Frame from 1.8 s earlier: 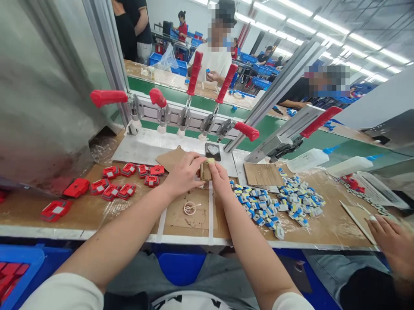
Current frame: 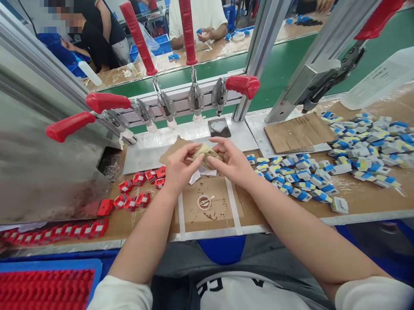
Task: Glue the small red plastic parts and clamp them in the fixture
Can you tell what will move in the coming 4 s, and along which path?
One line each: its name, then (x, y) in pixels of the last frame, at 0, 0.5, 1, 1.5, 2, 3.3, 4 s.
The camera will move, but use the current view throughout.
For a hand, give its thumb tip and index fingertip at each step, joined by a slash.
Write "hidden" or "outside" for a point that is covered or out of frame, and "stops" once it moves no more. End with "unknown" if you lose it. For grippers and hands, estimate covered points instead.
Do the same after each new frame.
left hand: (204, 156)/(201, 145) (205, 158)/(200, 154) (205, 155)/(200, 151) (206, 156)/(199, 154) (207, 155)/(200, 151) (207, 158)/(205, 147) (201, 158)/(205, 150)
right hand: (209, 158)/(207, 143) (206, 161)/(203, 156) (209, 159)/(204, 146) (209, 156)/(204, 143) (211, 152)/(211, 150) (212, 151)/(211, 153) (214, 148)/(212, 147)

